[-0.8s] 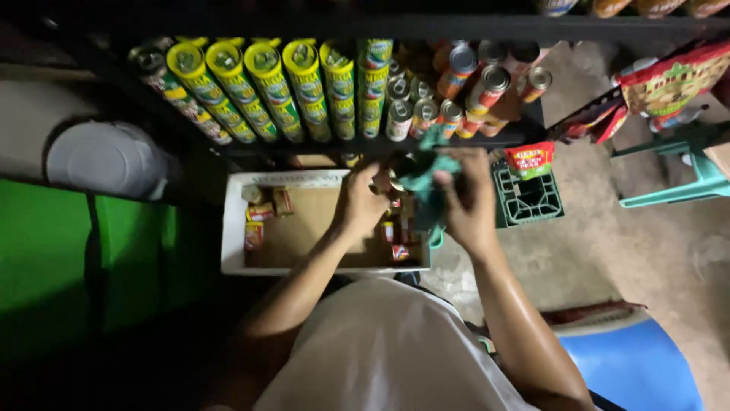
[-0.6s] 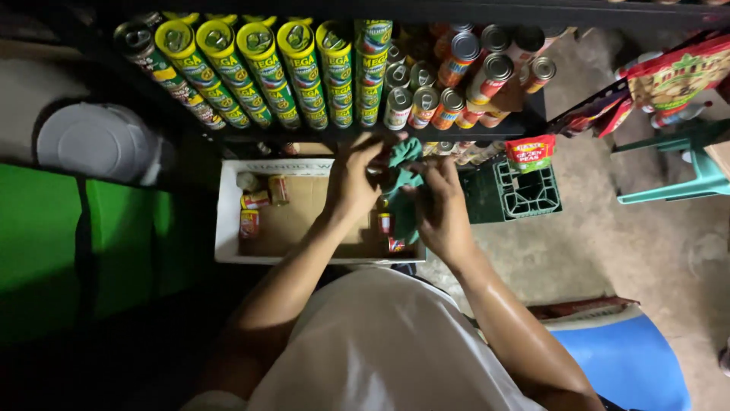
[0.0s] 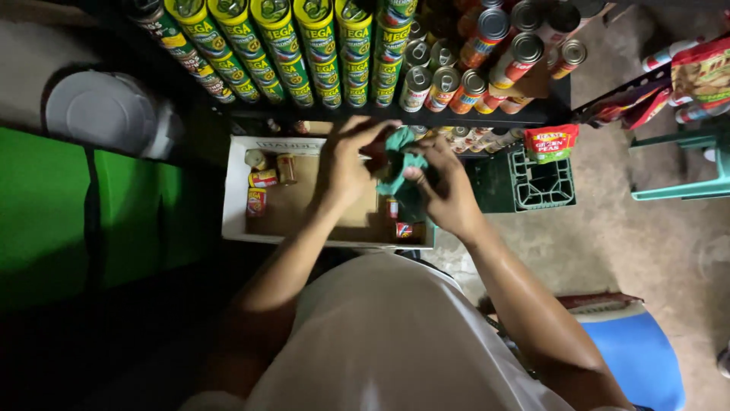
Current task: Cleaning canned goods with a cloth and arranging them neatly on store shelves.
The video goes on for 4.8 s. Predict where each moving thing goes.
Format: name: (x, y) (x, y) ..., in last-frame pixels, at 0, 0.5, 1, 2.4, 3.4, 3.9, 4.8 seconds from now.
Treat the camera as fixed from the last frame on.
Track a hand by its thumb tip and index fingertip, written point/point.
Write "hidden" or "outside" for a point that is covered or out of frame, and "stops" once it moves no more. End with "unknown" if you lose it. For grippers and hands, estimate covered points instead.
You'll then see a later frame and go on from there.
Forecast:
teal cleaning cloth: (401, 169) (396, 174) (329, 174) stops
red and yellow sardine can: (375, 152) (354, 141) (368, 161) outside hidden hidden hidden
red and yellow sardine can: (404, 229) (404, 229) (404, 229) (404, 229) (404, 229) (404, 229) (295, 146)
left hand: (381, 166)/(392, 136) (366, 164)/(359, 122) (384, 180)/(373, 136) outside (391, 19)/outside (338, 227)/(333, 221) (307, 194)/(311, 210)
right hand: (407, 164)/(407, 147) (395, 176)/(398, 160) (390, 182)/(405, 137) outside outside (413, 189)/(405, 176) (335, 193)/(336, 191)

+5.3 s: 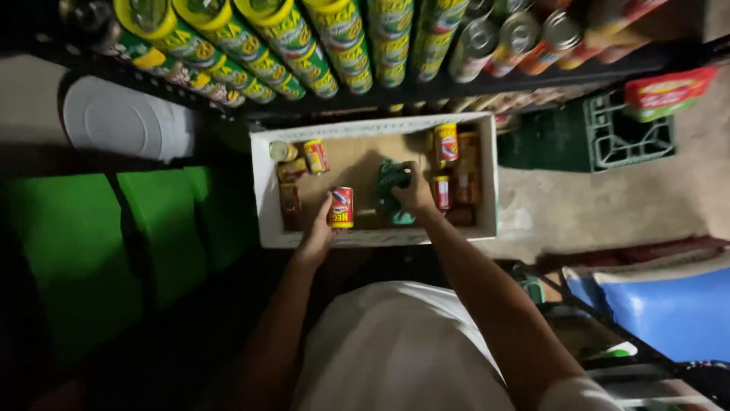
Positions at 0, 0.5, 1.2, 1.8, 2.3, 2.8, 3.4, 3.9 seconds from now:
teal cleaning cloth: (394, 192) (461, 150) (498, 200) (543, 199) (522, 191) (514, 214) (546, 217) (569, 202)
red and yellow sardine can: (341, 207) (437, 194) (465, 202) (501, 212) (509, 193) (517, 173) (502, 164) (514, 170)
left hand: (334, 188)/(340, 194) (420, 152)/(426, 154) (448, 133)/(465, 128) (468, 144)/(479, 148) (458, 122)/(464, 118) (476, 130)/(457, 116) (468, 127)/(474, 123) (470, 132)/(468, 136)
right hand: (393, 189)/(399, 168) (445, 174)/(450, 149) (461, 197)/(497, 185) (502, 165)/(525, 155) (499, 168)/(531, 149) (482, 202)/(503, 172) (510, 205)/(522, 195) (520, 198)/(534, 188)

